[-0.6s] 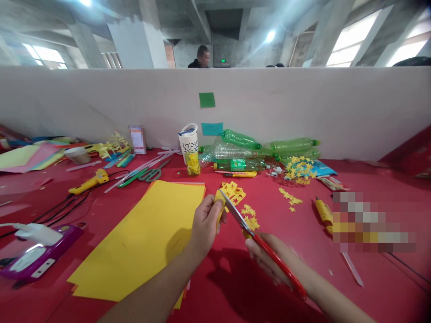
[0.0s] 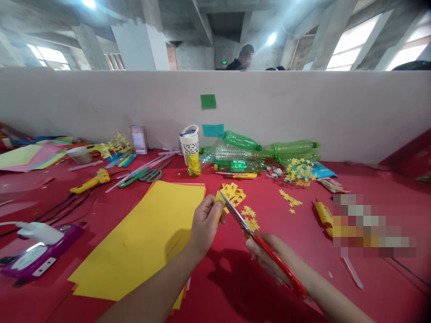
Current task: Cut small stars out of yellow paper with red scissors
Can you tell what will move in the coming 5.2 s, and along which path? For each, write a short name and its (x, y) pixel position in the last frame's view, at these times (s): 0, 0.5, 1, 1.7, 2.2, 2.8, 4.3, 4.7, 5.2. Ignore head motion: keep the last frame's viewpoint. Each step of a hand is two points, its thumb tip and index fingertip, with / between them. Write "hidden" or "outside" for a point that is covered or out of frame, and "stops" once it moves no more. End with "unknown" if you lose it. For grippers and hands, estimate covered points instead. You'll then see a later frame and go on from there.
yellow paper strip: (220, 202) (220, 202) (226, 218) (229, 221) (225, 224) (228, 222) (213, 207) (201, 209) (195, 205)
left hand: (221, 201)/(222, 214) (220, 201)/(221, 213) (220, 202)/(219, 215) (220, 204)/(219, 218) (219, 205)/(219, 214) (219, 205)/(219, 216) (221, 209)/(232, 225) (217, 199)/(221, 218) (212, 197)/(217, 210)
right hand: (245, 241)/(256, 258) (244, 240)/(255, 257) (246, 238)/(255, 257) (247, 240)/(256, 259) (246, 240)/(256, 262) (245, 241)/(256, 263) (249, 232)/(255, 255) (241, 238)/(252, 260) (242, 242)/(253, 263)

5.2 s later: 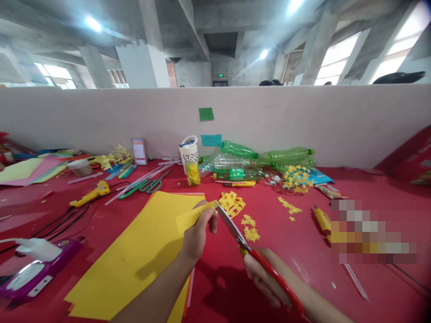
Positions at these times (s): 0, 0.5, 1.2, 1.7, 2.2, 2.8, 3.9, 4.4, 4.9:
yellow paper strip: (195, 216) (197, 211) (197, 207) (198, 207) (201, 222) (205, 224) (202, 222) (201, 206) (201, 194)
left hand: (211, 207)/(216, 221) (211, 208)/(214, 220) (209, 209)/(207, 224) (210, 208)/(210, 223) (215, 209)/(221, 229) (219, 212)/(224, 234) (215, 211)/(221, 232) (212, 208)/(217, 217) (214, 206)/(215, 213)

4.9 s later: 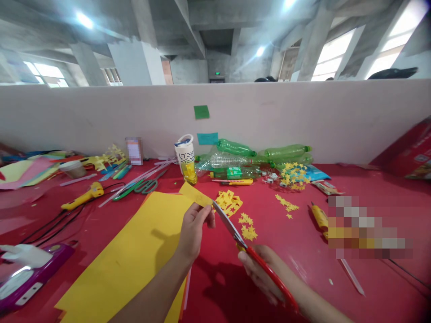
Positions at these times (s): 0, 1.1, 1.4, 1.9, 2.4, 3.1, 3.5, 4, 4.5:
yellow paper strip: (196, 195) (204, 189) (205, 188) (206, 189) (202, 190) (192, 205) (194, 203) (193, 201) (193, 199)
left hand: (210, 206)/(211, 213) (208, 205)/(209, 214) (209, 204)/(208, 213) (208, 205)/(207, 214) (208, 206)/(208, 213) (209, 208)/(213, 221) (211, 210)/(214, 223) (211, 209)/(211, 224) (209, 210)/(209, 223)

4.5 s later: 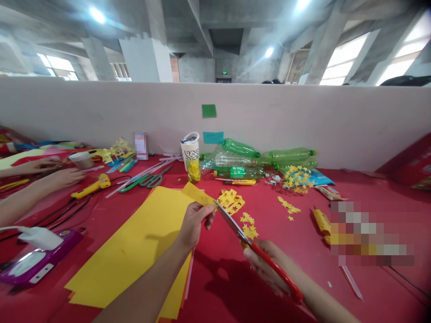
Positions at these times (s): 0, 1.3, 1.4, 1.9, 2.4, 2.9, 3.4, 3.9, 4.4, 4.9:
yellow paper strip: (198, 195) (209, 186) (206, 190) (204, 188) (206, 187) (211, 189) (212, 189) (212, 189) (223, 186) (227, 193)
left hand: (213, 205)/(212, 218) (210, 200)/(210, 209) (212, 202)/(213, 209) (208, 199)/(209, 207) (210, 201)/(212, 209) (215, 204)/(217, 211) (213, 203)/(215, 211) (212, 205)/(213, 212) (215, 203)/(215, 210) (212, 204)/(211, 210)

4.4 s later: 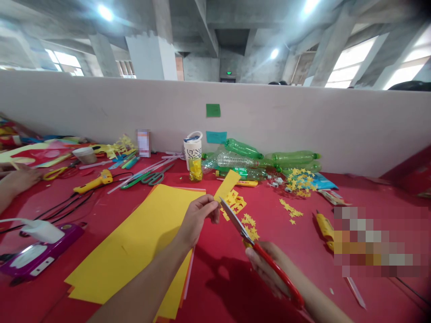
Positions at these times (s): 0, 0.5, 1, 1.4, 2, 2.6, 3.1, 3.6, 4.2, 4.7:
yellow paper strip: (226, 187) (230, 194) (226, 199) (227, 198) (227, 190) (224, 187) (223, 186) (233, 198) (234, 202) (233, 213)
right hand: (244, 247)/(256, 264) (246, 249)/(256, 270) (244, 249)/(258, 270) (243, 251)/(262, 269) (246, 250)/(257, 268) (243, 247)/(249, 272) (240, 248)/(253, 272) (239, 250)/(254, 269) stops

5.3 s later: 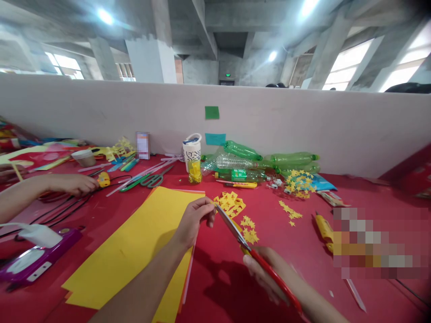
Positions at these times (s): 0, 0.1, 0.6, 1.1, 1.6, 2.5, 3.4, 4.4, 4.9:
red-handled scissors: (250, 250) (250, 250) (250, 248) (250, 249) (251, 248) (249, 249) (247, 252) (270, 229) (287, 224)
yellow paper strip: (232, 223) (232, 222) (232, 222) (231, 222) (232, 214) (232, 202) (232, 203) (245, 244) (266, 230)
left hand: (214, 205)/(214, 211) (215, 205)/(214, 212) (215, 205)/(214, 213) (214, 206)/(213, 214) (213, 205)/(213, 216) (214, 209)/(214, 216) (216, 209)/(215, 217) (231, 234)/(228, 238) (240, 227)/(239, 235)
right hand: (241, 254)/(254, 272) (241, 252)/(255, 272) (242, 251)/(253, 271) (241, 253)/(254, 273) (244, 251)/(258, 272) (245, 253)/(254, 274) (238, 253)/(252, 279) (251, 243)/(261, 242) (267, 230)/(274, 230)

